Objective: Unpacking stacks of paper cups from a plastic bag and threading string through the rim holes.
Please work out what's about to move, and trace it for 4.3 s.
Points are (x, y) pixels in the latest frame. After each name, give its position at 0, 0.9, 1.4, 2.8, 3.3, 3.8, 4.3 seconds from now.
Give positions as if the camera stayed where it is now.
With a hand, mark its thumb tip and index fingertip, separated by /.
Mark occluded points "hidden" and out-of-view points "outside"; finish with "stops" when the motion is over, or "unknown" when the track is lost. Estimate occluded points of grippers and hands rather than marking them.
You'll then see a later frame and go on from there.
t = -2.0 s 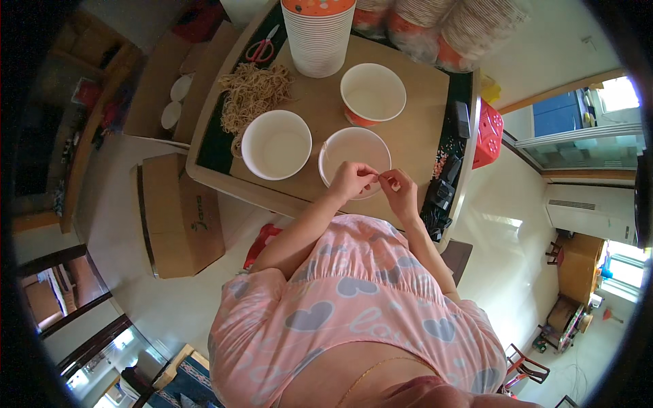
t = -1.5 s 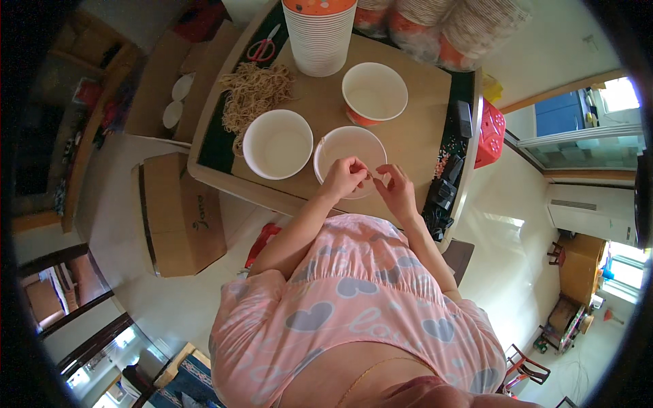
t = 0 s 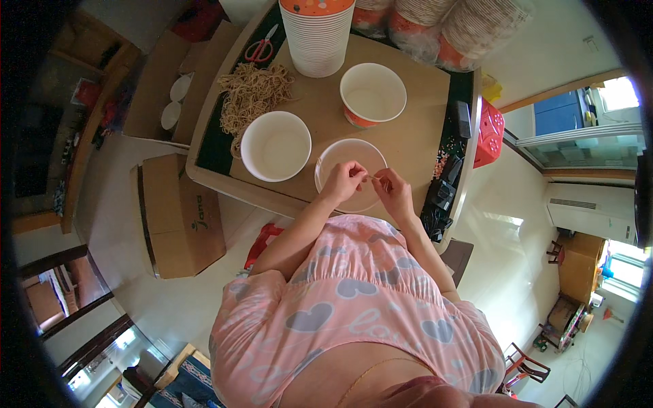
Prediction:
orange and white paper cup: (351, 171) (353, 166) (352, 167) (369, 199) (431, 146) (421, 66) (409, 71)
left hand: (365, 173)/(366, 174) (366, 175)/(363, 179) (367, 180)/(365, 180) (335, 185)/(335, 184) (401, 137)/(410, 108) (402, 60)/(417, 52) (268, 91)/(259, 77)
right hand: (376, 183)/(378, 180) (381, 182)/(383, 180) (387, 181)/(387, 178) (391, 170)/(392, 172) (466, 141)/(460, 125) (440, 83)/(441, 74) (432, 120)/(432, 113)

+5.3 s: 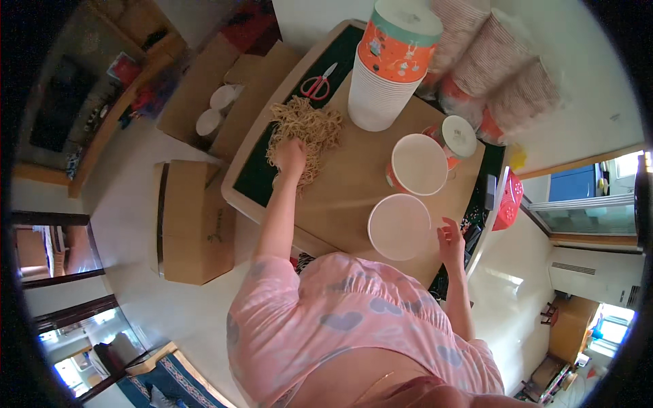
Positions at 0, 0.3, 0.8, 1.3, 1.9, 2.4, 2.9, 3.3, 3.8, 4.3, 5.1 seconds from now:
orange and white paper cup: (399, 226) (399, 226) (399, 226) (399, 226) (399, 226) (399, 226) (389, 224) (392, 229) (376, 213) (376, 220) (384, 228)
piece of tan twine: hidden (288, 109) (377, 190) (402, 268) (410, 260) (417, 262) (431, 246) (437, 251) (433, 251) (437, 252) (440, 260)
left hand: (304, 144)/(299, 144) (286, 97)/(280, 101) (386, 222)/(383, 221) (370, 283)/(369, 282) (339, 266)/(336, 265) (380, 259)/(377, 258) (381, 230)/(380, 226) (385, 240)/(388, 230) (369, 239)/(379, 227) (361, 231)/(361, 222) (381, 246)/(388, 236)
right hand: (440, 231)/(444, 220) (445, 233)/(448, 223) (403, 229)/(387, 227) (440, 249)/(433, 251) (474, 252)/(468, 254) (429, 250)/(429, 248) (406, 243)/(407, 243) (400, 236)/(401, 233) (394, 236)/(396, 232) (391, 238)/(395, 235) (393, 246)/(396, 244)

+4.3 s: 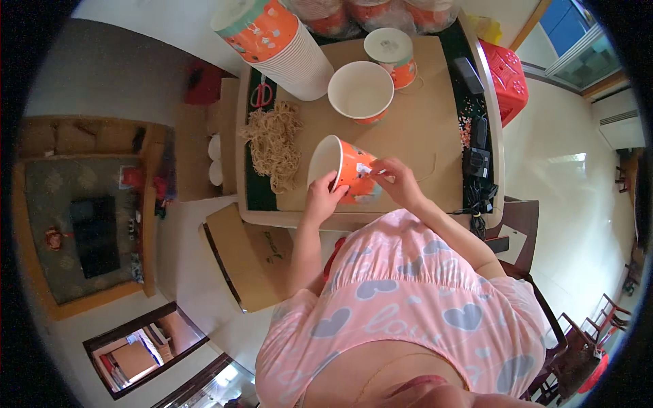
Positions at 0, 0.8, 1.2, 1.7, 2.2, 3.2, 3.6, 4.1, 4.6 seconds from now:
orange and white paper cup: (345, 170) (345, 174) (344, 174) (356, 163) (357, 169) (365, 170) stops
piece of tan twine: (432, 167) (433, 173) (433, 173) (432, 169) (425, 172) (402, 203) (396, 201) (402, 202) (401, 200)
left hand: (345, 187)/(342, 179) (362, 191)/(364, 179) (365, 191)/(365, 178) (387, 180)/(387, 178) (382, 169)/(382, 170) (403, 176)/(403, 175) (390, 164)/(389, 165) (410, 180)/(407, 177) (398, 173)/(396, 172)
right hand: (375, 178)/(375, 173) (370, 185)/(373, 182) (371, 187)/(374, 183) (395, 182)/(395, 178) (403, 189)/(405, 188) (396, 169)/(396, 166) (398, 179)/(398, 175) (402, 172)/(405, 170) (409, 144)/(410, 145)

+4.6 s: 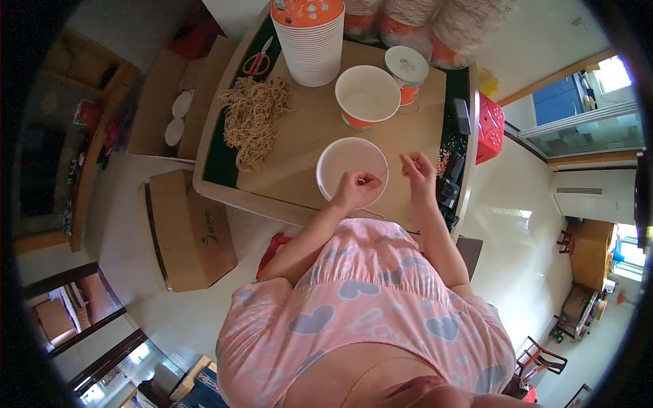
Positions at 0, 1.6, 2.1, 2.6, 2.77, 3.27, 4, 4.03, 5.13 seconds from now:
piece of tan twine: (375, 209) (373, 190) (376, 185) (354, 211) (353, 210) stops
left hand: (379, 183)/(376, 182) (362, 194)/(372, 189) (375, 181)/(372, 186) (368, 175)/(372, 179) (368, 177)/(372, 178) (368, 178)/(371, 178) (356, 177)/(357, 177) (356, 177)/(357, 177) (361, 173)/(361, 175)
right hand: (400, 159)/(400, 161) (387, 178)/(386, 177) (383, 184)/(382, 182) (380, 183)/(377, 177) (381, 184)/(377, 177) (378, 180)/(379, 178) (371, 182)/(373, 177) stops

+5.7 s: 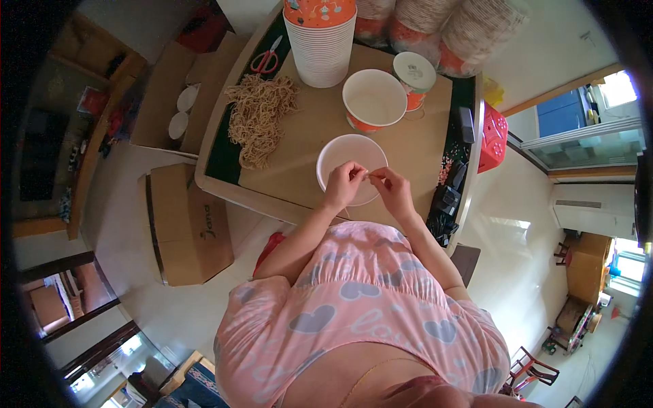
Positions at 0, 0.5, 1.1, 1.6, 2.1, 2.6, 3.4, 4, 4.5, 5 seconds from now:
orange and white paper cup: (352, 166) (351, 167) (346, 162) (321, 153) (372, 167) (346, 151) (353, 155) (354, 155) (361, 146) (355, 152)
piece of tan twine: (367, 177) (372, 182) (380, 185) (366, 169) (319, 155) (324, 155) (373, 205) (369, 157) (360, 164) (355, 154)
left hand: (364, 171)/(361, 173) (366, 179)/(364, 181) (376, 187)/(376, 190) (364, 163)/(366, 169) (289, 144)/(291, 147) (321, 172)/(327, 167) (344, 176)/(352, 172) (357, 189)/(360, 171) (357, 167)/(354, 163) (362, 165)/(359, 164)
right hand: (374, 180)/(374, 177) (379, 186)/(379, 182) (383, 185)/(386, 177) (351, 180)/(358, 153) (362, 188)/(370, 185) (325, 152)/(327, 141) (396, 231)/(396, 228) (428, 237)/(428, 234) (408, 250)/(408, 234) (373, 170)/(374, 169)

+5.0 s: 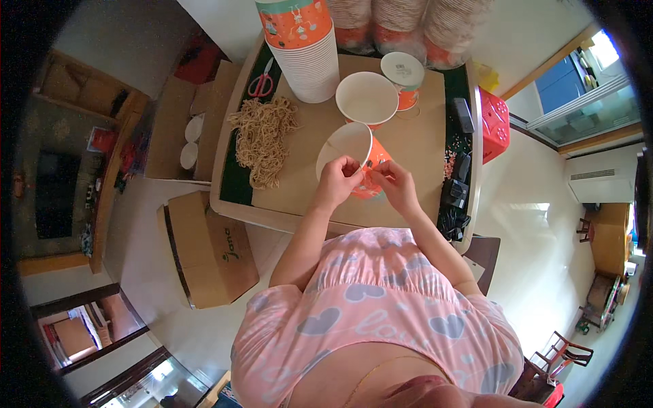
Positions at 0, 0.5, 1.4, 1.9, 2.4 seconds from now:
piece of tan twine: (354, 162) (358, 166) (348, 164) (347, 161) (378, 183)
left hand: (362, 172)/(360, 171) (368, 176)/(366, 174) (371, 179)/(374, 171) (372, 179)/(375, 172) (374, 183)/(376, 179)

